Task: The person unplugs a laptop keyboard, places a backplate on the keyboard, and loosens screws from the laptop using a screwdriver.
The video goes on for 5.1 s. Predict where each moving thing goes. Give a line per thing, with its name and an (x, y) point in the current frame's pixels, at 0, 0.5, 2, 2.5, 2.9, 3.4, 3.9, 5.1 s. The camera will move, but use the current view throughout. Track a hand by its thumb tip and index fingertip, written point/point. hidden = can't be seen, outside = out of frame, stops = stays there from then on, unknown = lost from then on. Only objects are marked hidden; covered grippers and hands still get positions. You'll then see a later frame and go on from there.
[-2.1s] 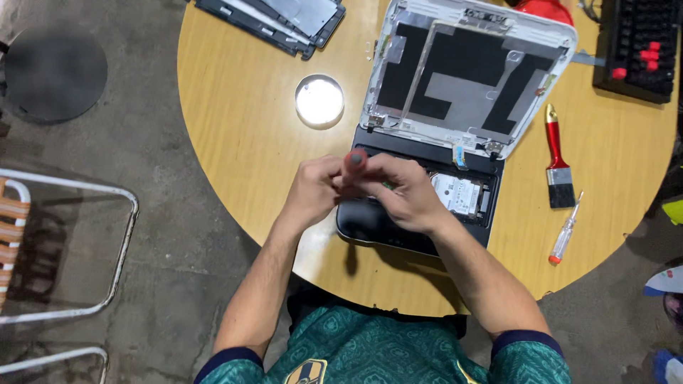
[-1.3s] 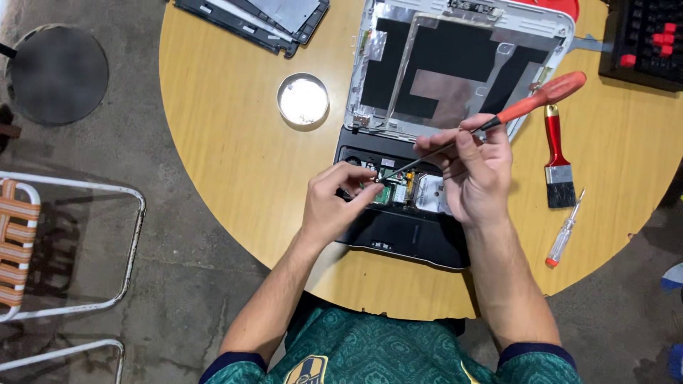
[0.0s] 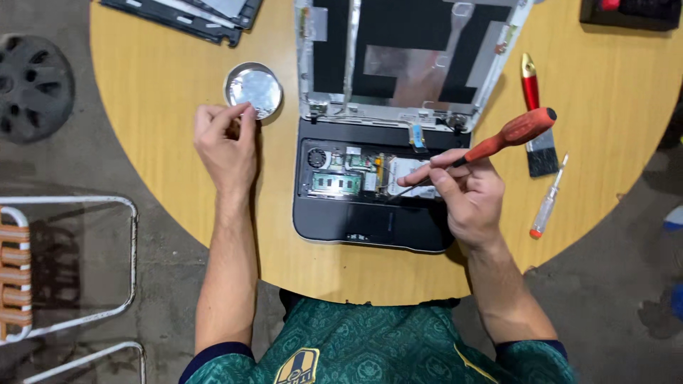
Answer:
long red-handled screwdriver: (475, 154) (456, 160) (388, 202) (393, 208) (388, 225) (406, 202) (347, 195) (419, 164)
left hand: (252, 110)/(250, 106) (253, 113)/(253, 109) (394, 220)/(398, 205) (410, 212)/(387, 203) (409, 212)/(383, 208) (385, 201)/(380, 200) (376, 198)/(356, 200) (373, 202)/(369, 184)
right hand: (434, 171)/(435, 161) (408, 175)/(409, 165) (352, 211)/(371, 216) (396, 236)/(415, 192) (375, 255)/(383, 254) (373, 282)/(366, 200) (361, 209)/(361, 203) (389, 185)/(383, 181)

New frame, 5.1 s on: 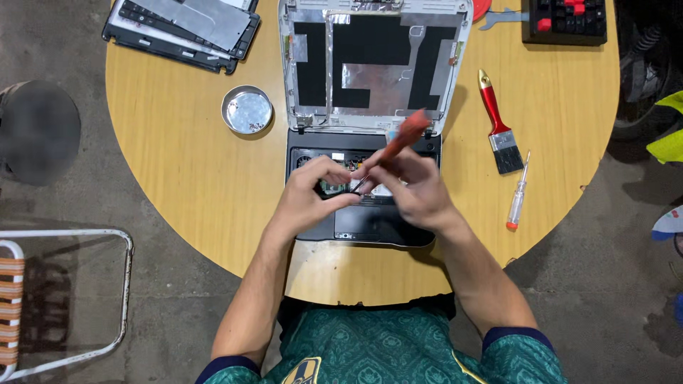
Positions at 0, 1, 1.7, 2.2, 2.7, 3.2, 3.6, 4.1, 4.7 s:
long red-handled screwdriver: (391, 150) (435, 127) (427, 133) (438, 128) (447, 130) (498, 145) (434, 139) (407, 164) (398, 162)
left hand: (356, 196)/(351, 179) (250, 134)/(252, 123) (247, 125)/(246, 124) (248, 125)/(249, 123) (247, 126)/(248, 126) (257, 137)/(260, 135) (307, 165)/(309, 159) stops
right hand: (367, 172)/(361, 168) (418, 144)/(415, 139) (415, 145)/(410, 141) (421, 143)/(417, 140) (435, 142)/(431, 139) (482, 153)/(479, 148) (410, 155)/(406, 150) (382, 175)/(381, 167) (376, 178)/(369, 169)

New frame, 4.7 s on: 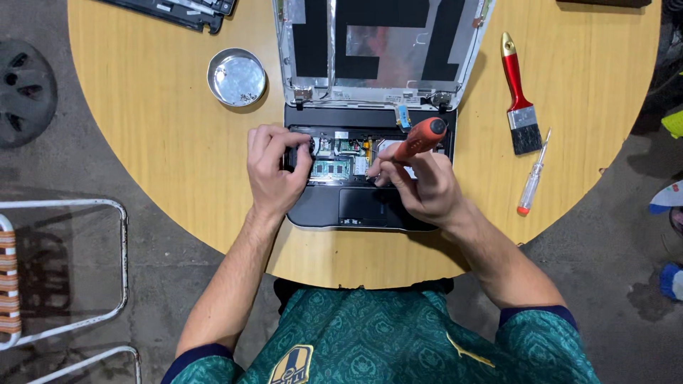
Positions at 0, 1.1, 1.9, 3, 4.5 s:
long red-handled screwdriver: (410, 147) (418, 153) (392, 154) (401, 162) (406, 170)
left hand: (303, 144)/(307, 140) (410, 162)/(419, 129) (396, 145)/(351, 169) (393, 182)/(369, 177) (385, 183)/(369, 181)
right hand: (384, 164)/(377, 155) (400, 179)/(390, 152) (379, 169)/(371, 134) (384, 195)/(414, 125) (379, 185)/(387, 174)

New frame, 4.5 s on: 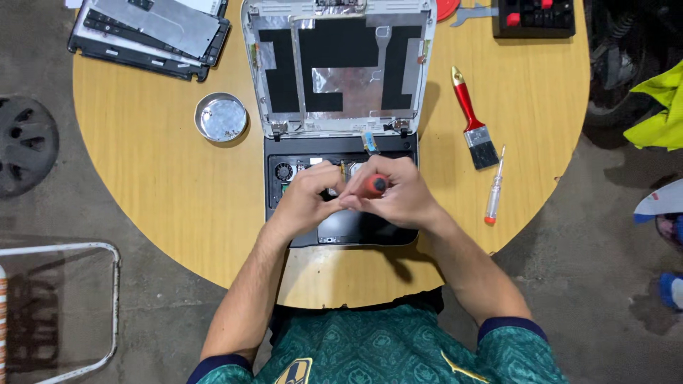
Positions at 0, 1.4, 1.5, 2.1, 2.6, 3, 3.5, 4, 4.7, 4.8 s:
long red-handled screwdriver: (370, 187) (427, 116) (427, 116) (442, 99) (432, 105) (433, 104) (426, 107) (437, 106) (386, 104) (385, 105)
left hand: (356, 201)/(340, 200) (351, 195)/(352, 186) (351, 192)/(351, 187) (288, 160)/(297, 148) (306, 165)/(314, 156) (310, 166)/(318, 152) (248, 147)/(251, 137) (231, 133)/(234, 136) (206, 132)/(213, 124) (191, 137)/(191, 125)
right hand: (344, 200)/(351, 190) (399, 143)/(392, 143) (398, 144)/(390, 142) (412, 129)/(408, 127) (405, 131)/(404, 131) (404, 132)/(402, 133) (402, 133)/(399, 132) (411, 130)/(408, 128) (355, 131)/(353, 124) (356, 133)/(354, 126)

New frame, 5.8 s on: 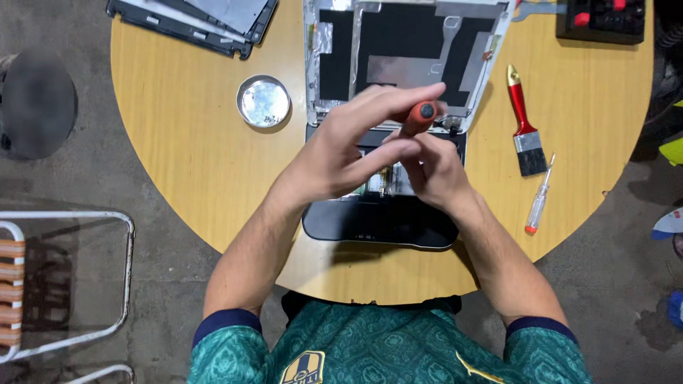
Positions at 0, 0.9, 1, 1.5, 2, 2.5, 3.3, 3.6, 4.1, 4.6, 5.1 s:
long red-handled screwdriver: (416, 122) (422, 124) (420, 131) (444, 140) (433, 122) (419, 139) (418, 117) (422, 122) (412, 135) (425, 132) (519, 78)
left hand: (418, 146)/(435, 90) (413, 144)/(417, 139) (413, 149)/(410, 142) (424, 154)/(401, 155) (411, 144)/(400, 143) (402, 154)/(404, 147) (406, 145)/(392, 140) (395, 145)/(402, 146) (408, 154)/(389, 145) (400, 160)/(389, 153) (396, 152)/(403, 143)
right hand: (397, 150)/(391, 144) (402, 144)/(400, 155) (404, 145)/(401, 156) (405, 137)/(434, 108) (413, 112)/(452, 101) (448, 115)/(412, 119) (400, 131)/(415, 114) (408, 136)/(403, 126) (398, 142)/(408, 143) (397, 147)/(394, 143) (467, 92)/(464, 88)

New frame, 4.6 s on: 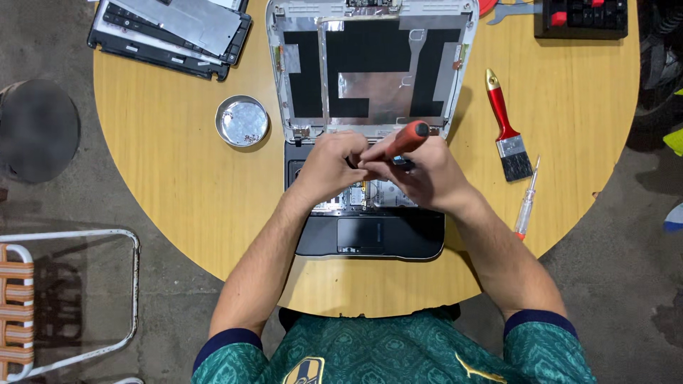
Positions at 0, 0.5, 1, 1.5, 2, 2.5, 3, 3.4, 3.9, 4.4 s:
long red-handled screwdriver: (397, 146) (482, 90) (469, 82) (442, 96) (495, 79) (542, 124) (522, 132) (514, 144) (506, 144) (478, 148)
left hand: (377, 173)/(365, 167) (371, 166)/(377, 157) (287, 137)/(281, 127) (235, 134)/(225, 121) (241, 136)/(219, 112) (234, 139)/(226, 126) (222, 136)/(219, 128) (221, 135)/(219, 128) (223, 137)/(224, 130) (480, 149)/(509, 118)
right hand: (366, 164)/(362, 160) (431, 106)/(429, 102) (427, 104)/(425, 99) (411, 116)/(408, 112) (455, 95)/(458, 97) (492, 133)/(490, 129) (474, 134)/(473, 134) (465, 147)/(468, 145) (461, 147)/(463, 148) (447, 162)/(453, 169)

